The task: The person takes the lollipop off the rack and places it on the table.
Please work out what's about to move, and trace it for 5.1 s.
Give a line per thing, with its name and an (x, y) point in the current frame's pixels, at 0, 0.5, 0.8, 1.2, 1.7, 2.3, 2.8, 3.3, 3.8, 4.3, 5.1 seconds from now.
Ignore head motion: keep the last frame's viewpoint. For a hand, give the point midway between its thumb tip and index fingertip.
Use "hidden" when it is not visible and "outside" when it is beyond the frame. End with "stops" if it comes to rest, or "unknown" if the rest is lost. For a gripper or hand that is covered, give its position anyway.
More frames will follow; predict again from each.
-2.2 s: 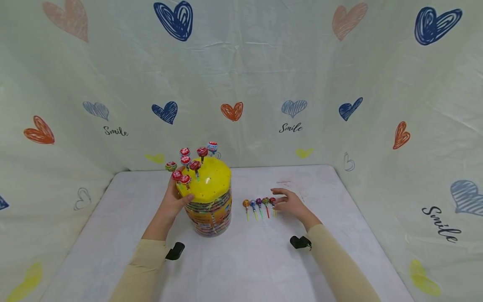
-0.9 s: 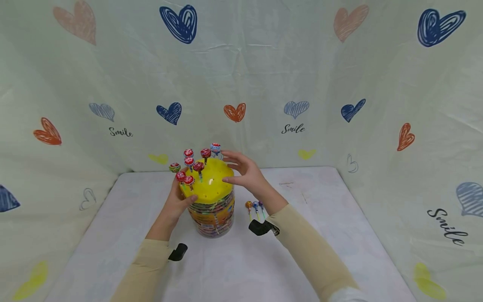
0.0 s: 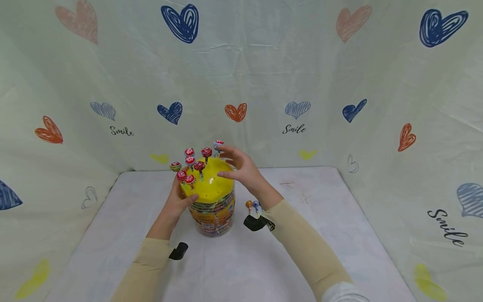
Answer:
blue and pink wrapped lollipop: (218, 147) (238, 151) (250, 160) (265, 173) (277, 184) (284, 197) (283, 202) stops
right hand: (214, 160) (235, 161) (247, 168) (263, 179) (275, 190) (282, 203) (282, 207) (281, 208) (280, 208) (281, 208) (272, 186)

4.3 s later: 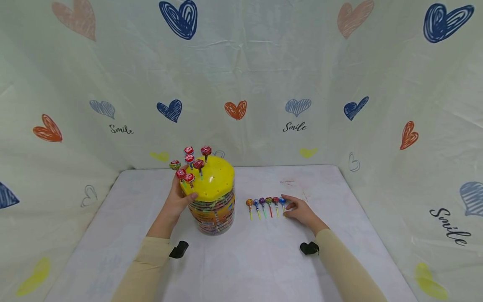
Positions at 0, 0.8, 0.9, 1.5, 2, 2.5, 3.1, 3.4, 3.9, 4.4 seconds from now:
dark red lollipop with yellow stick: (206, 153) (206, 153) (206, 153) (206, 153) (206, 153) (206, 152) (206, 152) (220, 149) (250, 165) (253, 193)
right hand: (281, 206) (272, 184) (265, 182) (235, 178) (215, 169) (206, 166) (205, 164) (219, 162) (247, 172) (251, 198)

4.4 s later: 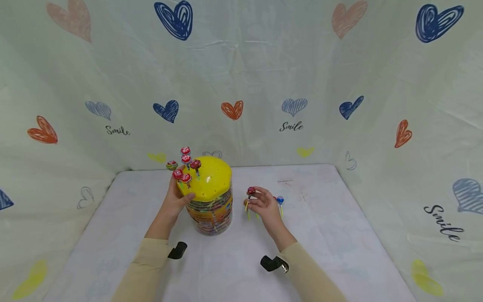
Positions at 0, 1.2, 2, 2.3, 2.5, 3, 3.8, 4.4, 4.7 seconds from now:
dark red lollipop with yellow stick: (251, 193) (250, 220) stops
right hand: (248, 198) (246, 226) (247, 227) (246, 228) (247, 228) (248, 220) (222, 178) (201, 177) (196, 179)

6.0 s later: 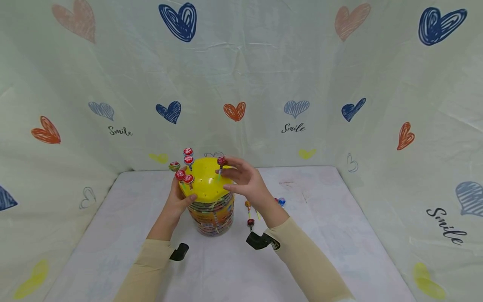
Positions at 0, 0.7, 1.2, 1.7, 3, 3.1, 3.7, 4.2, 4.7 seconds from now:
dark red lollipop with green stick: (222, 163) (252, 191) (256, 207) (261, 218) (258, 223) stops
right hand: (220, 173) (249, 197) (254, 214) (258, 223) (256, 229) (256, 229) (256, 228) (254, 204) (234, 183)

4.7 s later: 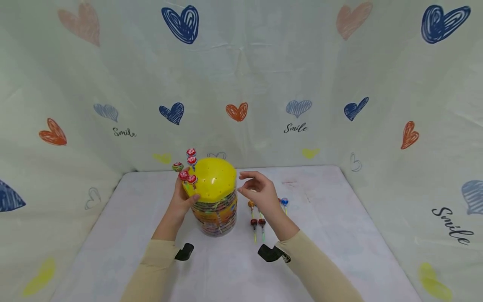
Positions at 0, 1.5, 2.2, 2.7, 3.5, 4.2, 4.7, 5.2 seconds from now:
red, white and blue wrapped lollipop: (192, 162) (190, 162) (192, 161) (207, 154) (255, 178) (266, 204) (270, 215) (272, 221)
right hand: (237, 183) (192, 169) (194, 169) (207, 162) (253, 185) (266, 211) (269, 222) (270, 227)

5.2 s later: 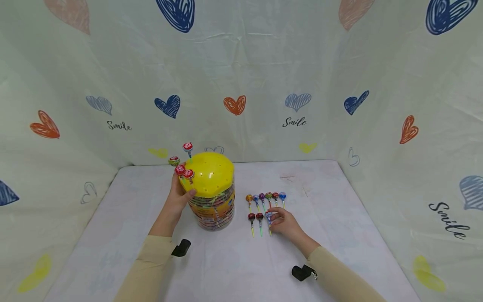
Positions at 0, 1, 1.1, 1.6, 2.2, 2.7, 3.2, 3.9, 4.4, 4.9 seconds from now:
red, white and blue wrapped lollipop: (188, 148) (188, 148) (188, 148) (188, 148) (188, 148) (188, 148) (188, 148) (188, 148) (188, 146) (219, 143)
right hand: (267, 222) (264, 223) (265, 222) (266, 207) (238, 174) (207, 160) (188, 158) (185, 157) (186, 154) (215, 150)

